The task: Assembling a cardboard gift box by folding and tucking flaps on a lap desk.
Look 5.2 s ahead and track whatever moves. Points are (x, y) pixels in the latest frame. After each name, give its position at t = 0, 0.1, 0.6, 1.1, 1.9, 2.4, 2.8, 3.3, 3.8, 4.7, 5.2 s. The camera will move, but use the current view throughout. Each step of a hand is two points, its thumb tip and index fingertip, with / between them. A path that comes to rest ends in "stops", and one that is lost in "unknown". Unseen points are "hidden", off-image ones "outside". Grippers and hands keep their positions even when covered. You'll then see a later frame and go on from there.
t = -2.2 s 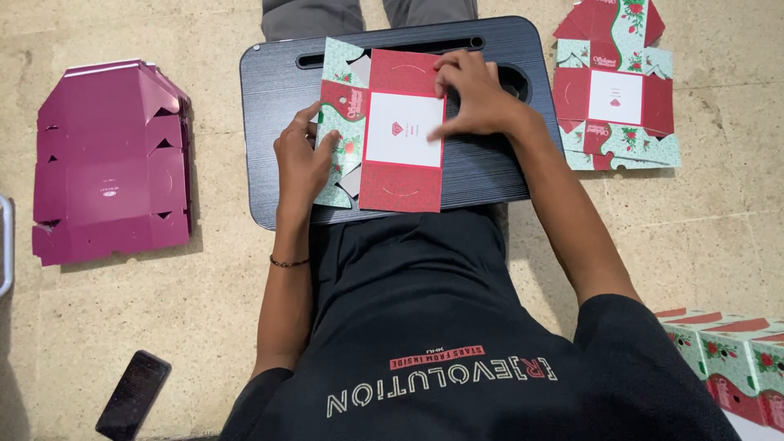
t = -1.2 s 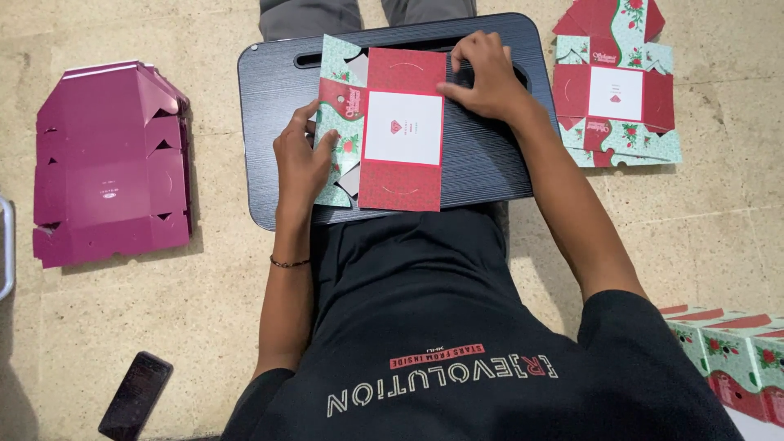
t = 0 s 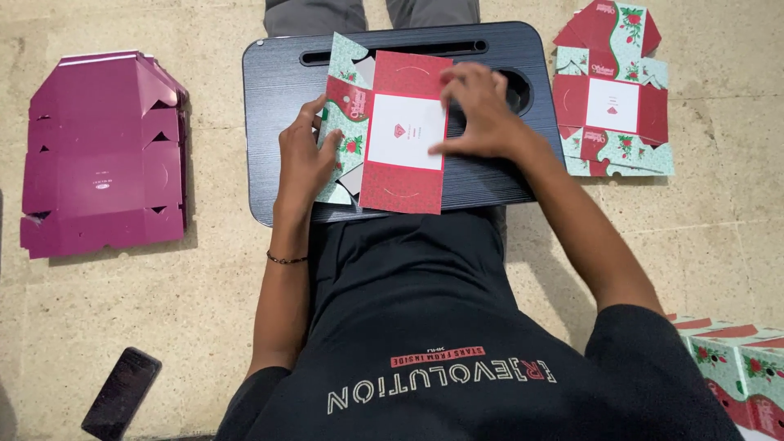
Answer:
red and mint floral cardboard gift box blank: (397, 130) (397, 130) (396, 130) (397, 119) (402, 114) (435, 82) (416, 60) (407, 53) (409, 55) stops
left hand: (337, 131)/(325, 95) (337, 131)/(326, 94) (334, 130)/(321, 94) (334, 126)/(314, 97) (355, 153)/(358, 138) (358, 150)/(351, 125) (365, 143)/(356, 121) (398, 160)/(381, 128) (396, 159)/(391, 129) (391, 171)/(409, 140) (389, 169)/(407, 141)
right hand: (434, 153)/(447, 106) (437, 119)/(457, 84) (433, 179)/(443, 124) (444, 89)/(468, 87) (430, 207)/(449, 138) (495, 108)/(532, 93) (490, 118)/(512, 107) (405, 197)/(419, 159) (397, 191)/(396, 186) (394, 188)/(420, 157) (400, 185)/(422, 161)

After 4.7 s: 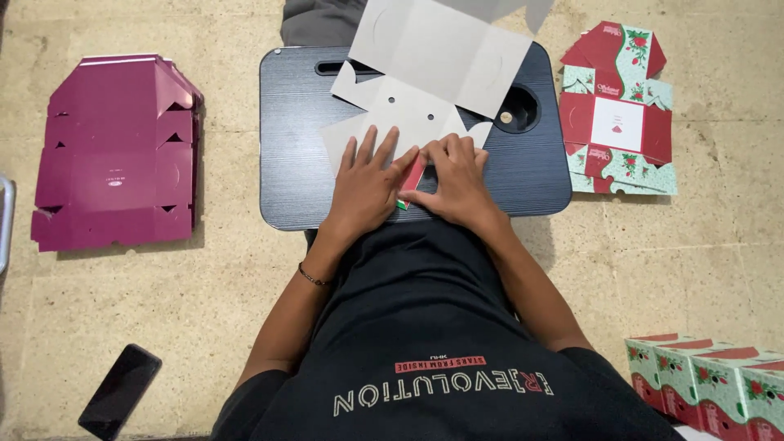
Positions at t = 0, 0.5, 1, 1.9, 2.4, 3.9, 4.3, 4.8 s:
red and mint floral cardboard gift box blank: (425, 69) (421, 72) (423, 73) (424, 73) (424, 73) (430, 85) (429, 98) (430, 96)
left hand: (399, 178)/(417, 149) (396, 176)/(415, 150) (397, 176)/(416, 150) (400, 174)/(416, 150) (401, 174)/(416, 149) (405, 202)/(407, 163) (404, 178)/(411, 148) (411, 183)/(417, 151)
right hand: (400, 195)/(427, 166) (406, 192)/(429, 170) (420, 166)/(438, 149) (408, 190)/(432, 170) (408, 198)/(431, 180) (416, 182)/(421, 146) (414, 196)/(412, 173) (430, 141)/(452, 140)

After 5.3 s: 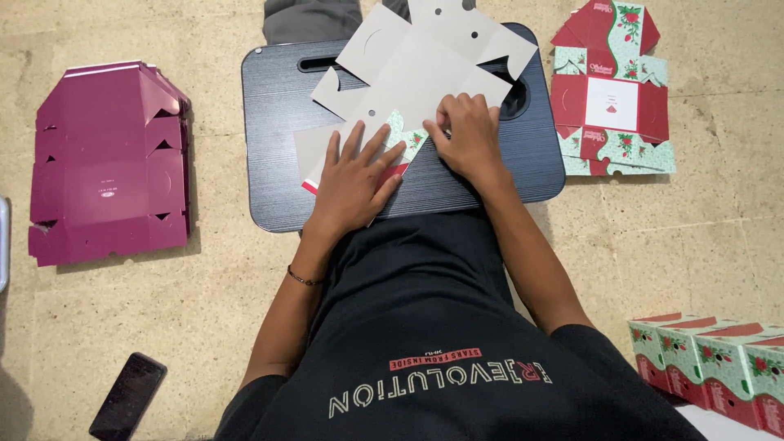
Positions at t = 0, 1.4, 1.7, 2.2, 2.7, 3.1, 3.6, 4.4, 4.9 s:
red and mint floral cardboard gift box blank: (416, 88) (417, 87) (403, 85) (393, 103) stops
left hand: (402, 178)/(405, 146) (394, 179)/(400, 152) (380, 198)/(381, 165) (339, 205)/(342, 173) (394, 201)/(408, 163) (405, 196)/(402, 148) stops
right hand: (424, 129)/(442, 128) (453, 116)/(485, 87) (407, 146)/(418, 102) (403, 178)/(408, 153) (404, 175)/(404, 160) (401, 169)/(405, 159) (453, 122)/(475, 115) (439, 133)/(464, 120) (452, 123)/(479, 113)

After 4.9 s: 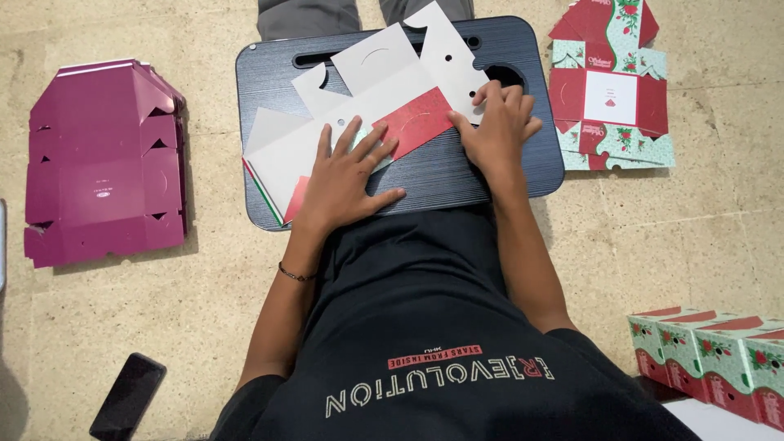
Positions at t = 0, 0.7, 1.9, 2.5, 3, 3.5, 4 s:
red and mint floral cardboard gift box blank: (386, 100) (387, 101) (347, 129) (338, 133) stops
left hand: (405, 192)/(398, 141) (405, 193)/(398, 142) (350, 190)/(344, 183) (423, 167)/(418, 125) (419, 174)/(408, 128) stops
right hand: (450, 119)/(477, 108) (452, 118)/(474, 109) (442, 151)/(450, 139) (427, 136)/(438, 112) (419, 142)/(436, 97) (440, 129)/(435, 96) (421, 138)/(435, 99)

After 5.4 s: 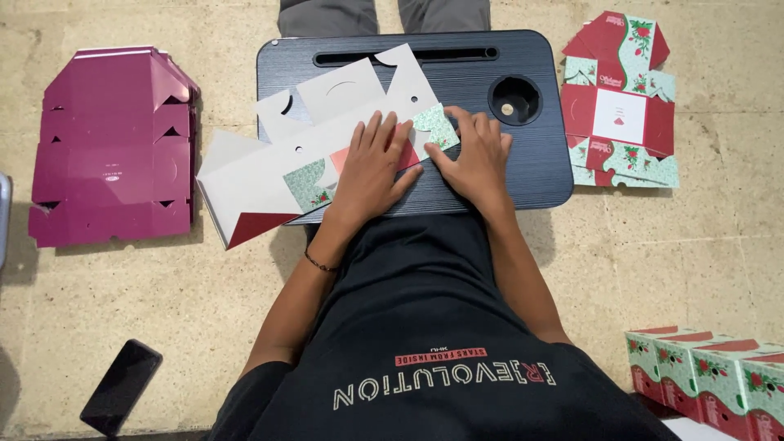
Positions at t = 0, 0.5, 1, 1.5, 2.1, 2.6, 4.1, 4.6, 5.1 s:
red and mint floral cardboard gift box blank: (349, 132) (358, 134) (358, 134) (381, 141) (382, 132) (385, 122) (398, 108) stops
left hand: (422, 167)/(413, 124) (427, 181)/(421, 128) (426, 184)/(420, 130) (432, 205)/(432, 170) (442, 181)/(437, 140) (427, 181)/(405, 121) (425, 184)/(414, 142) stops
right hand: (427, 148)/(447, 111) (440, 153)/(460, 109) (445, 152)/(469, 102) (447, 117)/(455, 95) (472, 143)/(475, 136) (476, 134)/(487, 135) (428, 162)/(448, 162) (436, 171)/(453, 165) (437, 188)/(451, 172)

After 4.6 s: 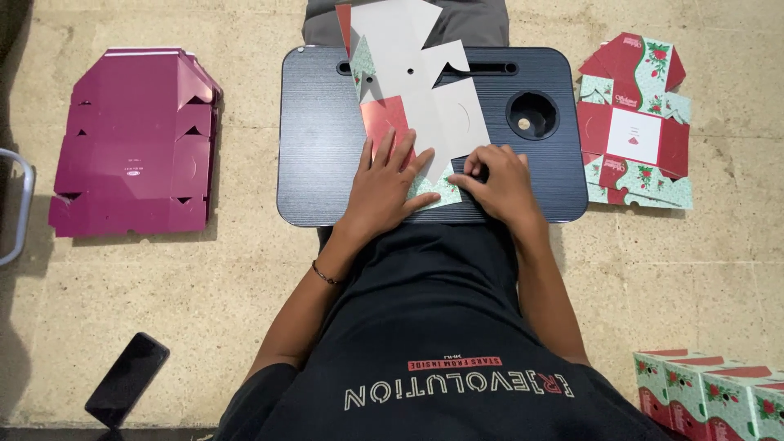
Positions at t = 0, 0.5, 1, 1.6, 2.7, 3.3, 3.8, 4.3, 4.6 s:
left hand: (439, 194)/(431, 150) (437, 195)/(431, 150) (437, 192)/(430, 151) (436, 194)/(430, 152) (436, 199)/(421, 126) (438, 195)/(429, 148) (439, 210)/(430, 148) stops
right hand: (450, 180)/(467, 175) (450, 196)/(465, 182) (450, 191)/(469, 180) (443, 175)/(471, 168) (430, 180)/(428, 163) (427, 99)/(458, 86) (441, 157)/(466, 143) (438, 128)/(464, 116) (442, 153)/(468, 144)

